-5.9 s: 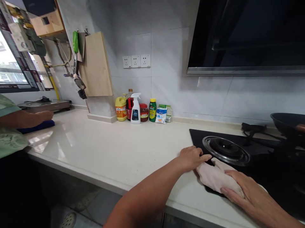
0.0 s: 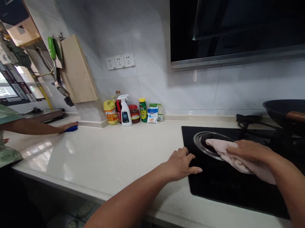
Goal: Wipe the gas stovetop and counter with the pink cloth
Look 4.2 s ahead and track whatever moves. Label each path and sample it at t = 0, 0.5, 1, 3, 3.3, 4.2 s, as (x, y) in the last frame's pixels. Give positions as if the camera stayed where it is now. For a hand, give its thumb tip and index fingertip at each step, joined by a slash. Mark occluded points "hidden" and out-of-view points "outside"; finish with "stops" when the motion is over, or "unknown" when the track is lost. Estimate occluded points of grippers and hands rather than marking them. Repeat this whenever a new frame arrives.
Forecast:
pink cloth: hidden (208, 194) (234, 169) (204, 142) (205, 176) hidden
left hand: (204, 172)/(196, 158) (195, 149)/(191, 143) (200, 152)/(196, 145) unknown

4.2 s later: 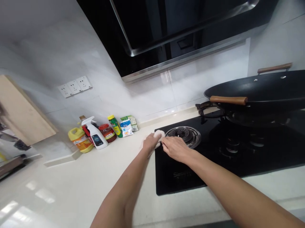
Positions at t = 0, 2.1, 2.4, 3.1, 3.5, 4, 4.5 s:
pink cloth: hidden (156, 139) (154, 159) (155, 145) (153, 134) (151, 139) (145, 174)
right hand: (164, 145)/(164, 146) (165, 153)/(165, 150) (164, 156)/(166, 151) (165, 151)/(165, 150) stops

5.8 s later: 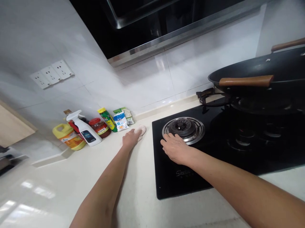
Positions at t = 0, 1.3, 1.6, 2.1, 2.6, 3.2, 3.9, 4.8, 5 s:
pink cloth: (140, 132) (130, 158) (132, 143) (134, 135) (141, 139) (149, 151) (149, 160) (157, 164) (161, 154)
left hand: (140, 134)/(137, 132) (130, 159)/(126, 153) (132, 143)/(128, 143) (136, 134)/(129, 135) (142, 141)/(136, 139) (154, 158)/(147, 147) (154, 166)/(155, 153) (146, 158)/(148, 155) (146, 157)/(148, 156)
right hand: (166, 149)/(164, 148) (162, 151)/(163, 148) (162, 150)/(163, 147) (162, 149)/(163, 146) (161, 149)/(162, 146) (159, 150)/(161, 147) (150, 165)/(146, 154) (156, 156)/(159, 154) (165, 142)/(169, 143)

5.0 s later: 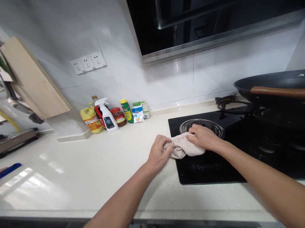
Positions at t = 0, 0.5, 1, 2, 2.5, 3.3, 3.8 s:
pink cloth: (184, 146) (176, 148) (181, 147) (179, 152) (185, 138) stops
left hand: (172, 145)/(173, 144) (166, 139)/(166, 137) (164, 138)/(162, 135) (167, 140)/(168, 139) (168, 141)/(169, 139) (171, 143)/(171, 140) (179, 157)/(178, 149)
right hand: (187, 136)/(190, 138) (176, 153)/(175, 146) (185, 151)/(185, 146) (180, 164)/(171, 154) (184, 142)/(182, 138) stops

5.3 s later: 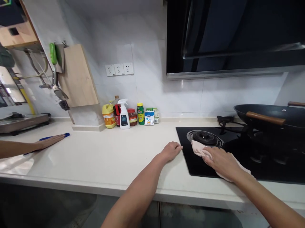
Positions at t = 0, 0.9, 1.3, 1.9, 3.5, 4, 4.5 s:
pink cloth: (208, 154) (206, 164) (205, 166) (202, 169) (219, 177) (238, 164) (229, 156)
right hand: (205, 156)/(204, 152) (199, 168)/(196, 163) unknown

